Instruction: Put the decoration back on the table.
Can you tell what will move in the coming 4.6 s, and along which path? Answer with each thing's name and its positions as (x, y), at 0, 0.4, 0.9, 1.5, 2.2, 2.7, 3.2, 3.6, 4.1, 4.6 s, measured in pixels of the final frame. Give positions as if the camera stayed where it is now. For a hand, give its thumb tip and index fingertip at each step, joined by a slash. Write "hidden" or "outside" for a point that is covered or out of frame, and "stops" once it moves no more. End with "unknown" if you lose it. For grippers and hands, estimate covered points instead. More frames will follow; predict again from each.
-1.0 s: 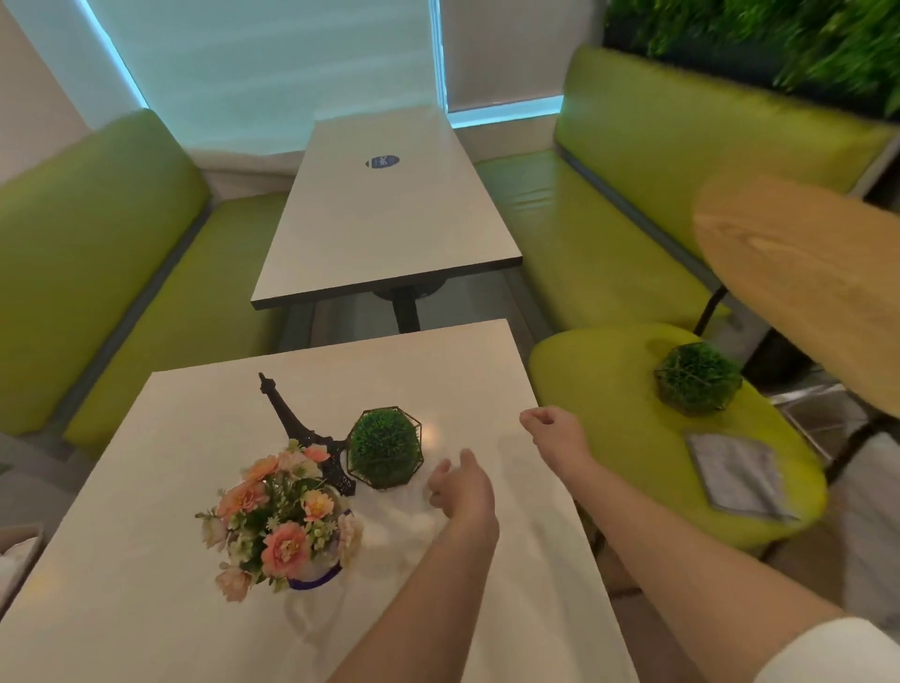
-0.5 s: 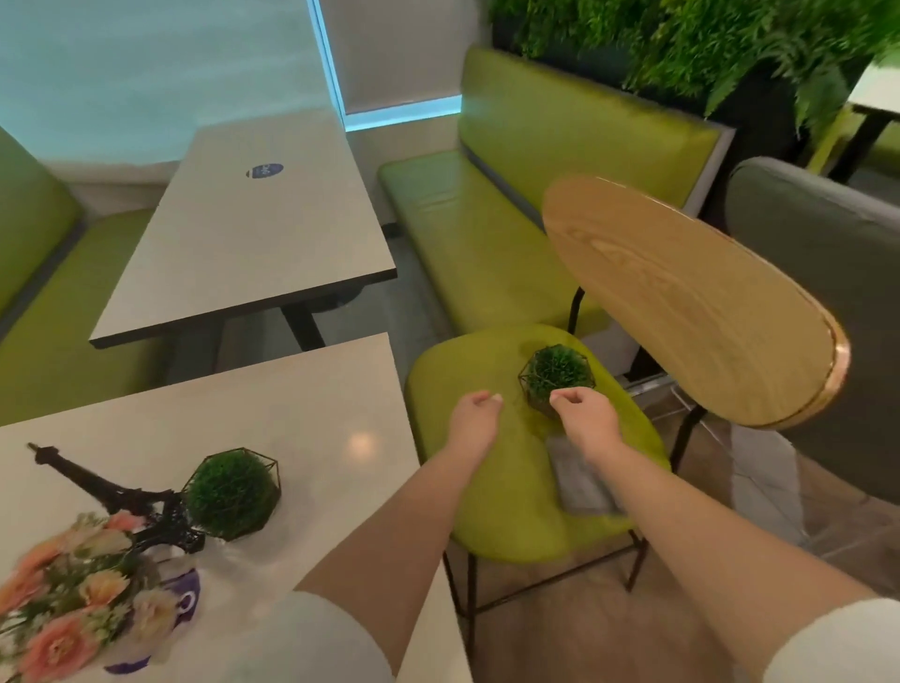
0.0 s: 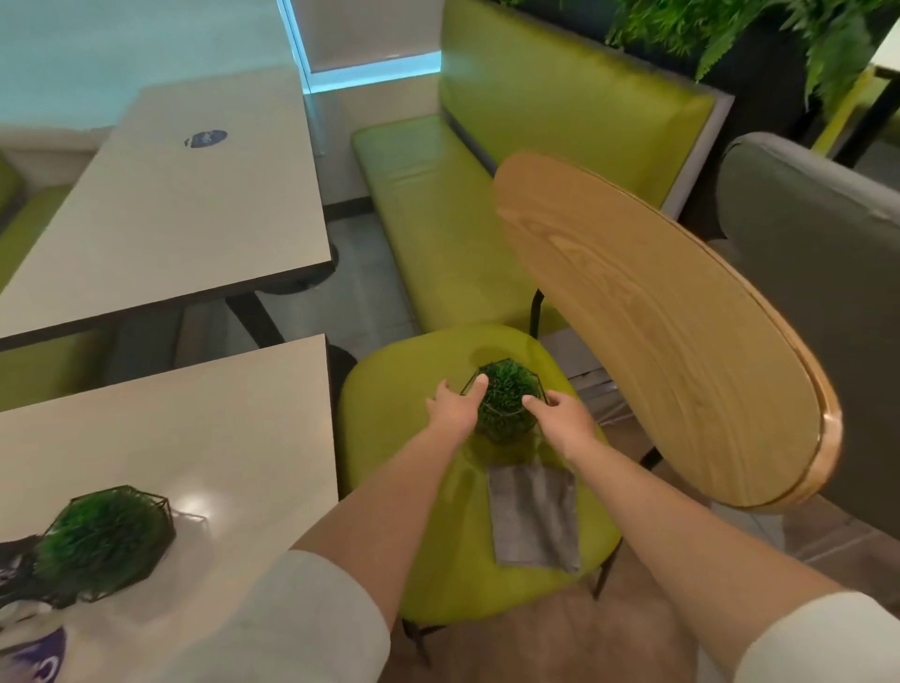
green grass ball in black wire frame: (503, 400) (507, 402) (421, 437) outside outside outside outside outside outside outside
left hand: (483, 373)/(443, 382) (498, 391)/(462, 395) (396, 402)/(378, 434) outside outside outside outside outside outside outside
right hand: (526, 393)/(545, 391) (522, 397)/(544, 384) (446, 424)/(454, 403) outside outside outside outside outside outside outside

